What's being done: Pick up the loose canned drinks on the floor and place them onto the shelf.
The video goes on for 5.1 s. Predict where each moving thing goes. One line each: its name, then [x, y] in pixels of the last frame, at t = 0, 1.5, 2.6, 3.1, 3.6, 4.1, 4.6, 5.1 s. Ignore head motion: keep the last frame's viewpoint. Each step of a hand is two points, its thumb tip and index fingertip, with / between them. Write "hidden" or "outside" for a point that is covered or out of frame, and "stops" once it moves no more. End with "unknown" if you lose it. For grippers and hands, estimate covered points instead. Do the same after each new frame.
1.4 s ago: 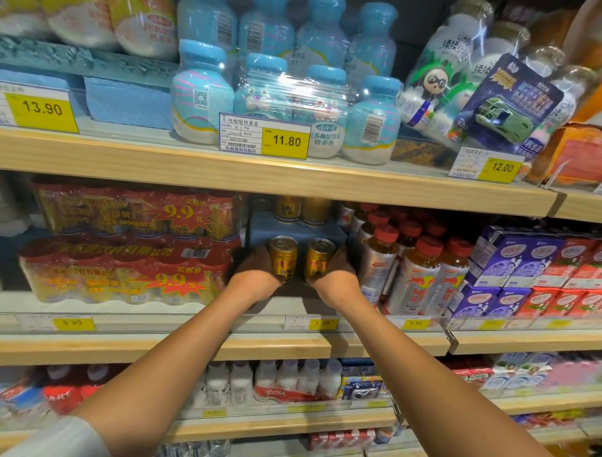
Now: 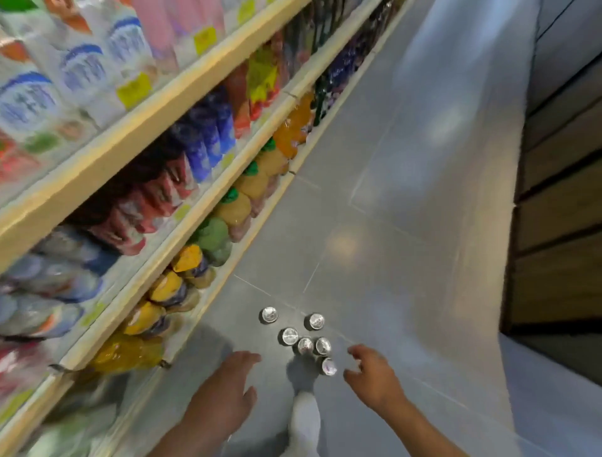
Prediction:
gold drink can: [289, 336] [272, 333] hidden hidden hidden hidden hidden hidden
gold drink can: [326, 367] [337, 352] hidden hidden hidden hidden hidden hidden
left hand: [256, 384]/[262, 351] [272, 343]/[276, 315] unknown
right hand: [345, 372]/[348, 352] [328, 358]/[348, 353] unknown

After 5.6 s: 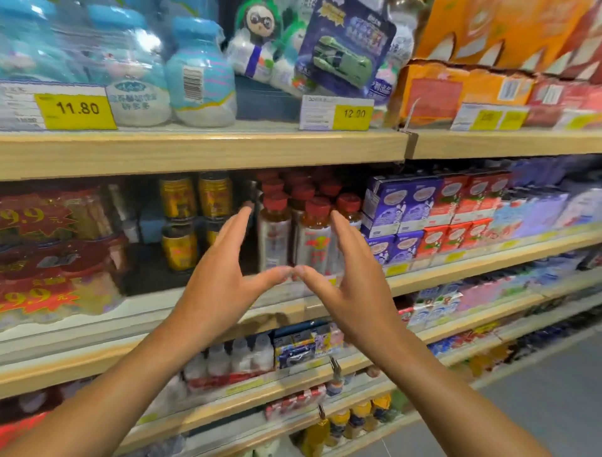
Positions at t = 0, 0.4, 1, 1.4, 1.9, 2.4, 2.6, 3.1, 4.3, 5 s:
gold drink can: hidden outside outside outside outside outside outside outside [377, 348] [179, 273]
gold drink can: hidden outside outside outside outside outside outside outside [419, 355] [235, 267]
left hand: [295, 267]/[251, 198] [493, 325]/[457, 251] [501, 443]/[475, 396] outside outside outside outside outside [392, 359]/[375, 308] [182, 279]/[168, 269]
right hand: [296, 267]/[333, 207] [514, 319]/[550, 283] outside outside outside outside outside outside [425, 370]/[417, 318] [229, 271]/[238, 242]

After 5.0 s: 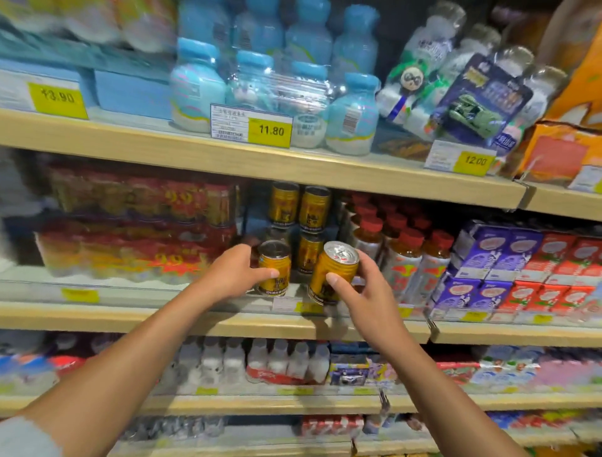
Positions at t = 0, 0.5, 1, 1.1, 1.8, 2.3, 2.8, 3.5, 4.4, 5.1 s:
gold drink can: [333, 272] [308, 269] stops
left hand: [279, 273]/[266, 263] [278, 273]/[269, 245] [275, 271]/[260, 256] [277, 271]/[262, 254] [305, 281]/[294, 239] [477, 354]/[460, 298] outside outside outside outside
right hand: [330, 274]/[339, 251] [304, 267]/[317, 253] [304, 276]/[319, 258] [305, 277]/[326, 248] [314, 282]/[337, 250] [465, 347]/[491, 313] outside outside outside outside

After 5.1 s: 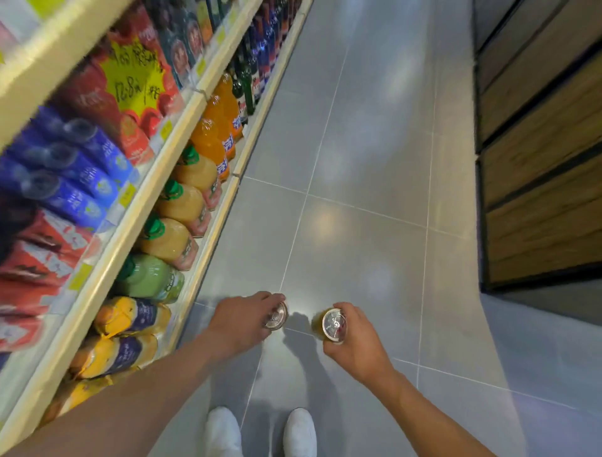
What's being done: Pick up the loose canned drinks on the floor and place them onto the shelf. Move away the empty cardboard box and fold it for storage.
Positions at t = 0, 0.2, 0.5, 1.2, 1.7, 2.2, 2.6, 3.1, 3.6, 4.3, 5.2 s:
gold drink can: [276, 315] [270, 299] hidden hidden hidden hidden hidden hidden hidden hidden hidden
gold drink can: [329, 325] [369, 297] hidden hidden hidden hidden hidden hidden hidden hidden hidden
left hand: [274, 323]/[285, 294] [283, 333]/[263, 267] unknown
right hand: [327, 345]/[332, 312] [361, 334]/[373, 275] unknown

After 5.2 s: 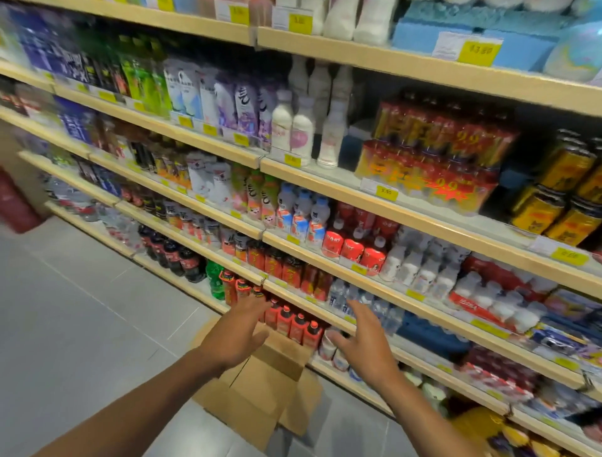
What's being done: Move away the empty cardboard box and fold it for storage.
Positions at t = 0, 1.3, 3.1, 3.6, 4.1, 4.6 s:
open empty cardboard box: [259, 382] [245, 367] hidden hidden hidden hidden
left hand: [271, 329]/[276, 302] [218, 381]/[215, 382] unknown
right hand: [326, 327]/[347, 296] [253, 406]/[251, 411] unknown

